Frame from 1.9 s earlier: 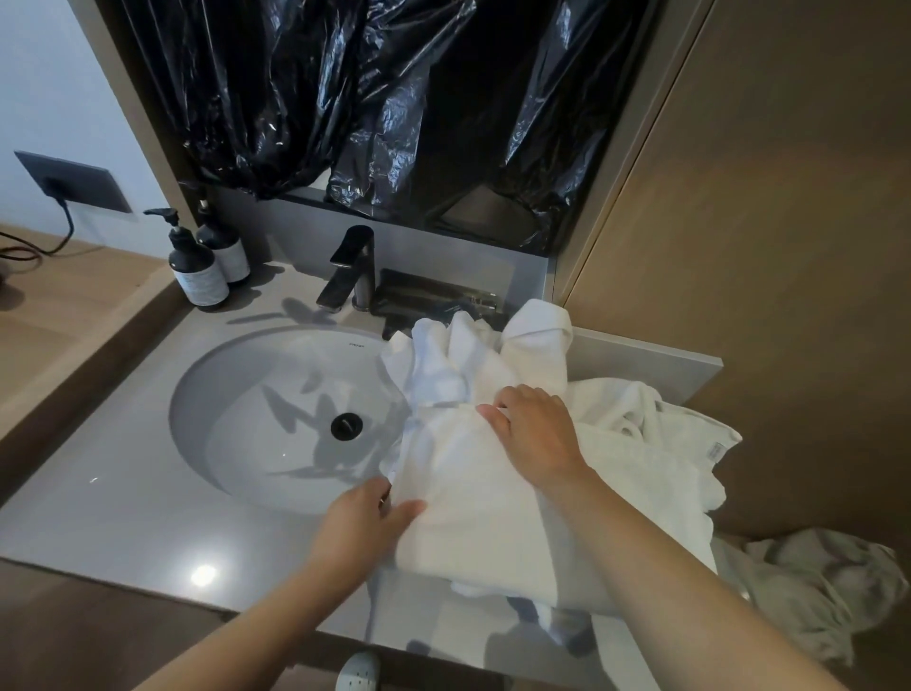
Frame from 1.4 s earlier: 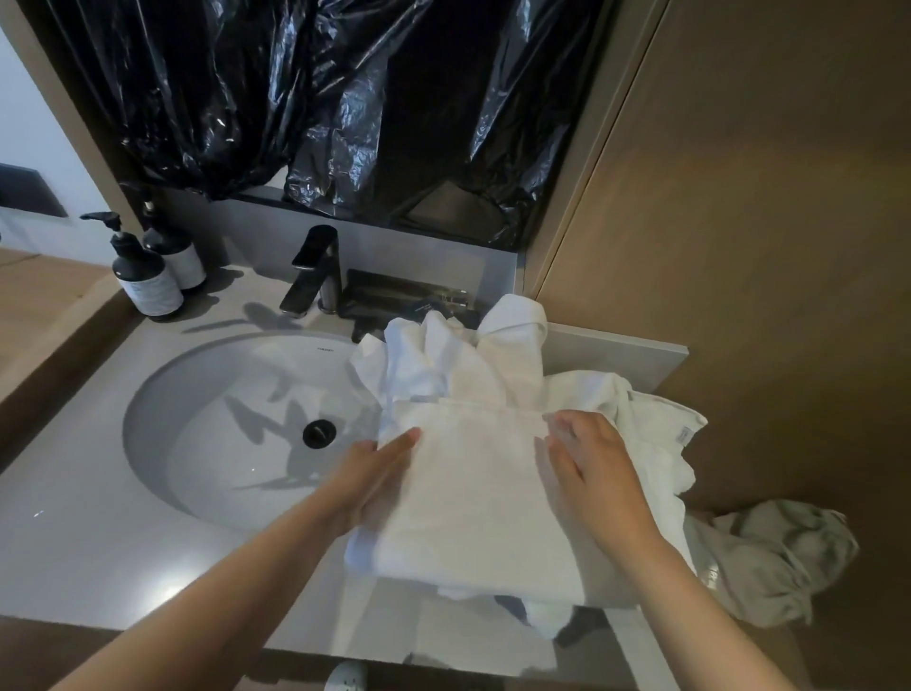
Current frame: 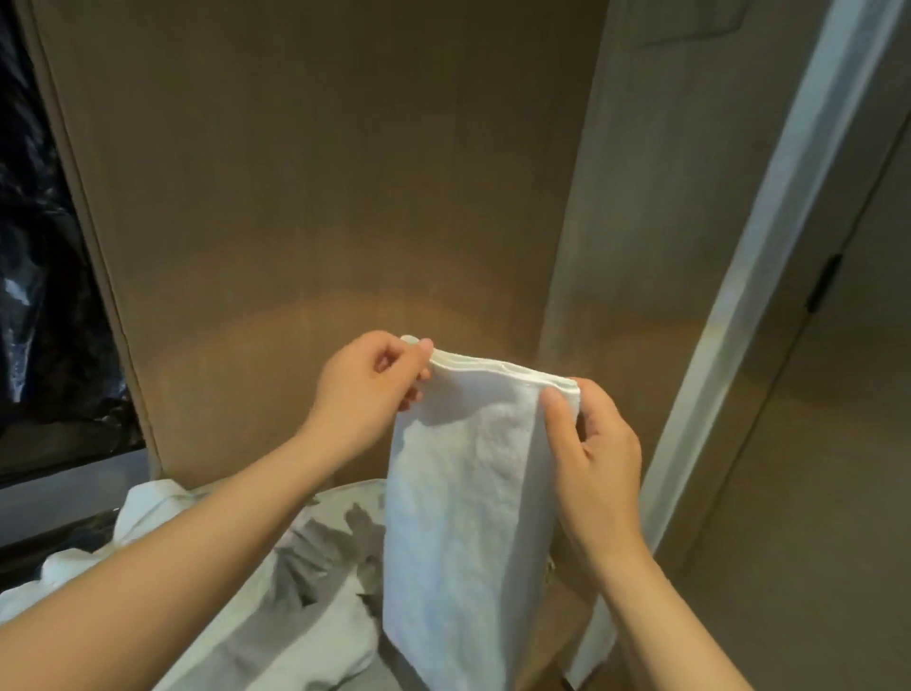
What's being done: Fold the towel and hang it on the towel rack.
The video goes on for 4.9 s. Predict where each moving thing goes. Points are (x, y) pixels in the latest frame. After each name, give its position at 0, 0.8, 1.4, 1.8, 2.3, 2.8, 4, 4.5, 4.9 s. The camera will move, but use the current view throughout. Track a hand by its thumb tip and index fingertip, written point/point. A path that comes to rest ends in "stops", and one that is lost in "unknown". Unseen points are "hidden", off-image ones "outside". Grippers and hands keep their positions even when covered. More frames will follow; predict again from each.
folded white hand towel: (467, 520) (718, 434) (693, 276) (689, 232) (704, 195) (706, 110) (702, 27) (709, 29) (723, 26)
left hand: (425, 344)/(423, 370) (651, 310)/(658, 332) (653, 175)/(654, 183) (645, 137)/(668, 133) (704, 132)/(703, 72) outside outside outside outside
right hand: (548, 388)/(530, 403) (827, 302)/(792, 310) (783, 179)/(795, 181) (745, 136)/(745, 136) (730, 143)/(742, 84) (768, 23)/outside outside outside outside

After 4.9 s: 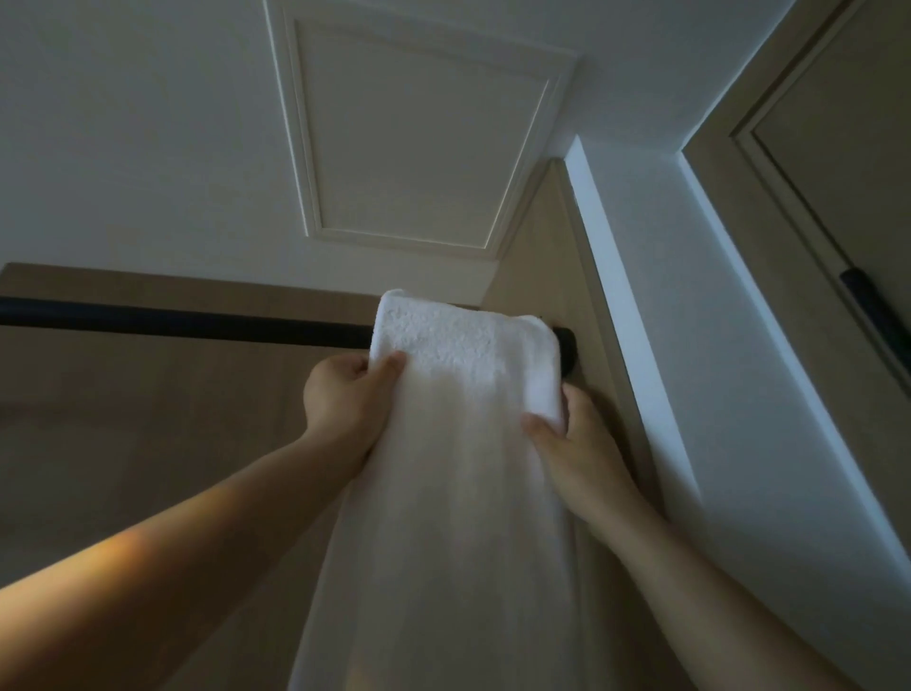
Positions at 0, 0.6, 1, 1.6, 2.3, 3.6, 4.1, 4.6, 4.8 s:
folded white hand towel: (458, 477) (469, 453) (466, 461) (470, 457) (471, 402) (463, 404) stops
left hand: (391, 349)/(380, 389) (388, 290)/(363, 285) (393, 300)/(355, 296) (403, 351)/(401, 375) (418, 284)/(382, 297) (418, 358)/(403, 381) (416, 397)/(402, 416) (404, 410)/(405, 420) (411, 431)/(412, 429)
right hand: (526, 410)/(551, 371) (514, 313)/(520, 326) (509, 319)/(517, 346) (531, 355)/(557, 335) (543, 325)/(557, 340) (525, 336)/(527, 347) (536, 411)/(538, 424) (524, 447)/(508, 459) (534, 453)/(520, 461)

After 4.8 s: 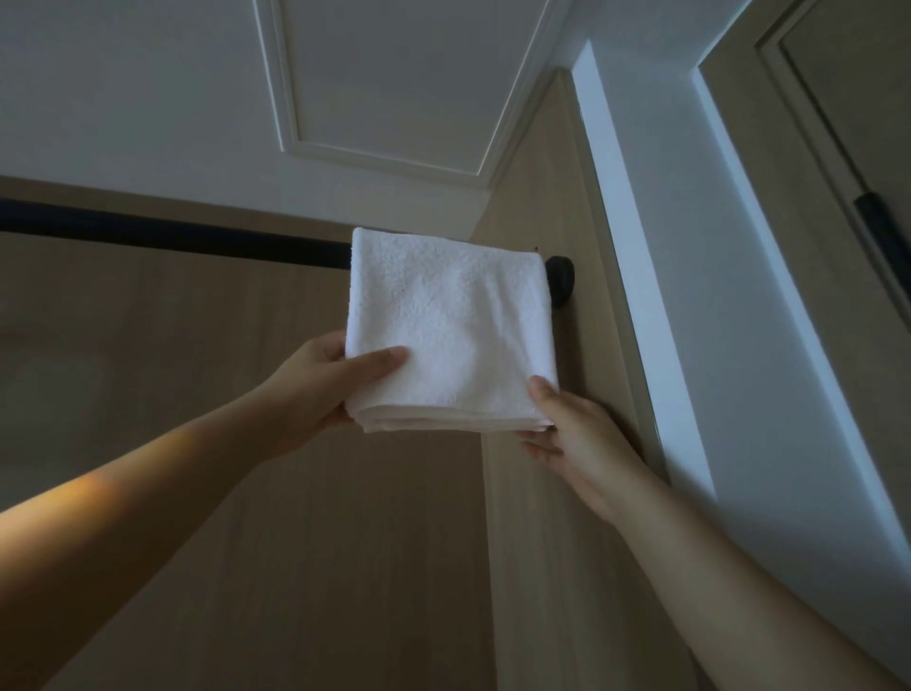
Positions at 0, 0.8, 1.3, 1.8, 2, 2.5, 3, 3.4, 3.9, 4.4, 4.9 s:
left hand: (404, 353)/(403, 355) (399, 356)/(390, 364) (404, 303)/(388, 329) (400, 314)/(388, 331) (400, 317)/(388, 333) (403, 318)/(391, 331) (421, 322)/(410, 332) (431, 372)/(421, 367) (422, 370)/(421, 381) (415, 365)/(411, 396) (421, 408)/(418, 403)
right hand: (527, 381)/(512, 389) (521, 392)/(554, 381) (497, 314)/(512, 267) (426, 242)/(440, 263) (425, 243)/(450, 264) (425, 242)/(449, 261) (445, 246)/(471, 263) (498, 354)/(530, 300) (520, 368)/(518, 377) (546, 368)/(534, 414) (536, 409)/(562, 385)

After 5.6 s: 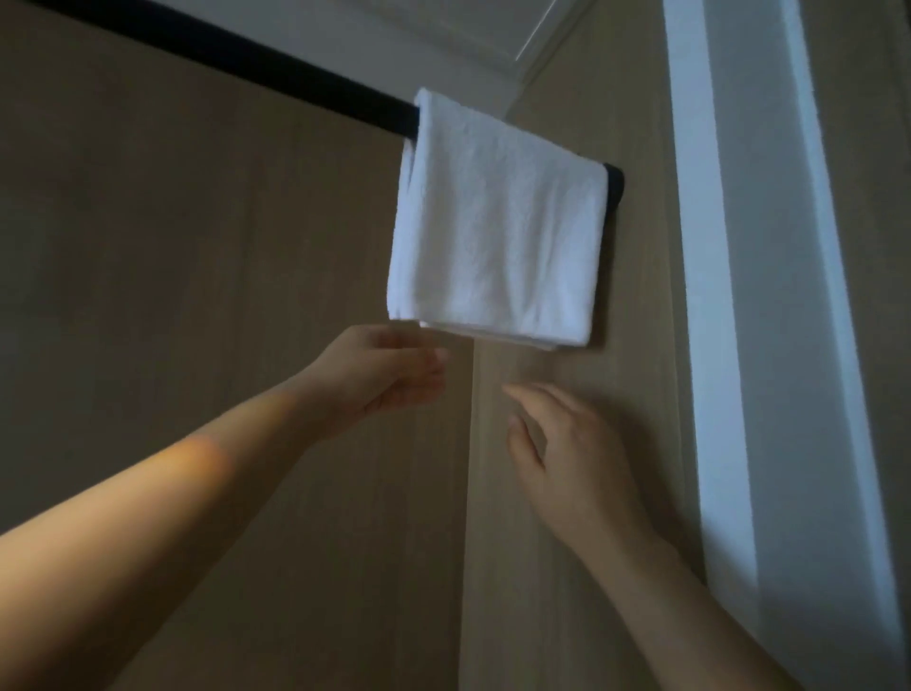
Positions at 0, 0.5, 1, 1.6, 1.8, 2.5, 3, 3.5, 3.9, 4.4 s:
left hand: (443, 361)/(441, 351) outside unknown
right hand: (514, 418)/(503, 388) outside outside unknown

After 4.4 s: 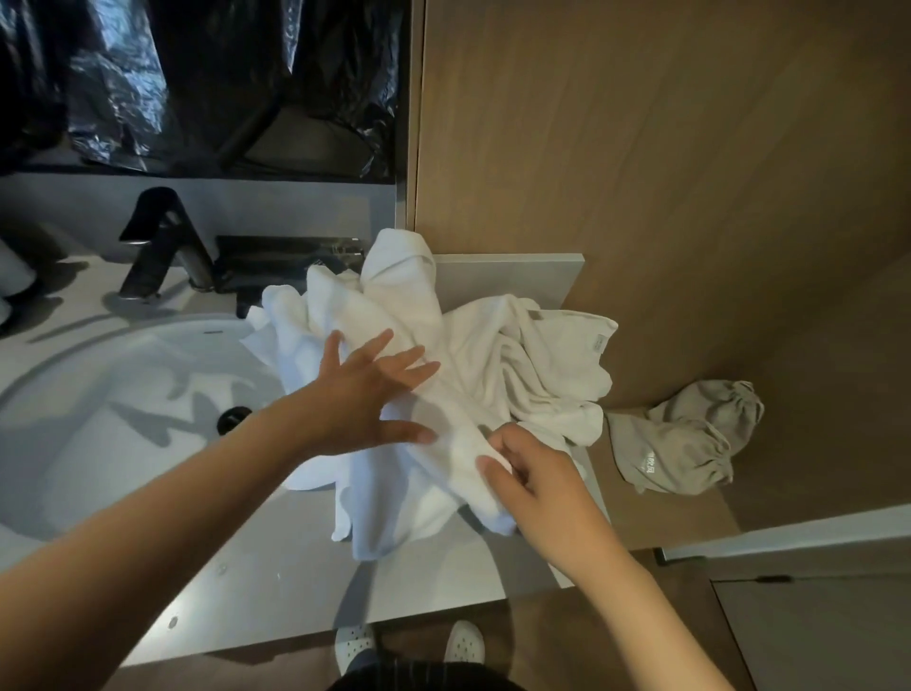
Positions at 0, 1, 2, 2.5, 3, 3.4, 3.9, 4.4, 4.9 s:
loose white towel: (420, 406) (425, 396) (422, 377) (421, 389) (463, 324) (447, 362) (456, 396) (442, 408) (404, 406)
left hand: (433, 437)/(437, 363) (440, 340)/(377, 367) (401, 416)/(357, 366) (354, 413)/(308, 441) (443, 383)/(436, 376) (406, 398)/(411, 385) (447, 367)/(450, 314) (366, 391)/(337, 372) (337, 347)/(324, 358)
right hand: (481, 457)/(500, 478) (502, 382)/(514, 421) (502, 456)/(556, 370) (469, 401)/(491, 346) (567, 303)/(587, 229) (492, 389)/(505, 335) (520, 430)/(513, 423) (543, 409)/(542, 418) (447, 412)/(448, 397)

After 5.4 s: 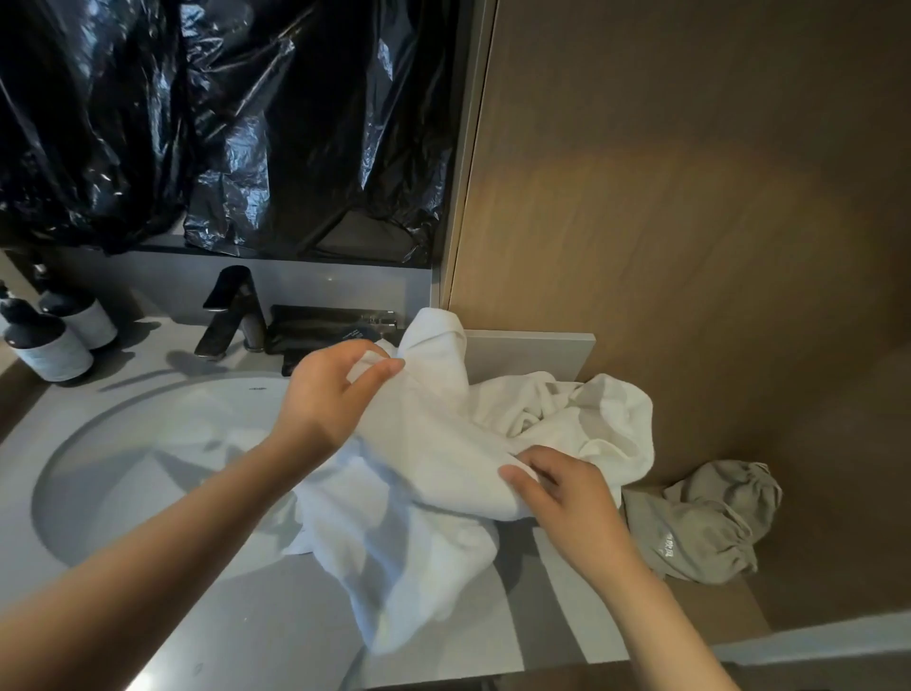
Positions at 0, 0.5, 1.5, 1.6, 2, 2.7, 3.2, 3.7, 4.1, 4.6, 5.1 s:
loose white towel: (441, 449) (465, 396) (570, 121) (575, 111) (593, 120) (525, 211) (533, 228) (565, 199) (528, 242) (559, 250) (509, 259)
left hand: (396, 356)/(394, 372) (387, 277)/(386, 299) outside outside outside outside outside outside outside outside outside
right hand: (504, 465)/(516, 491) (596, 359)/(606, 390) outside outside outside (634, 66)/(678, 120) (740, 97)/(760, 146) outside outside outside (644, 52)/(652, 86)

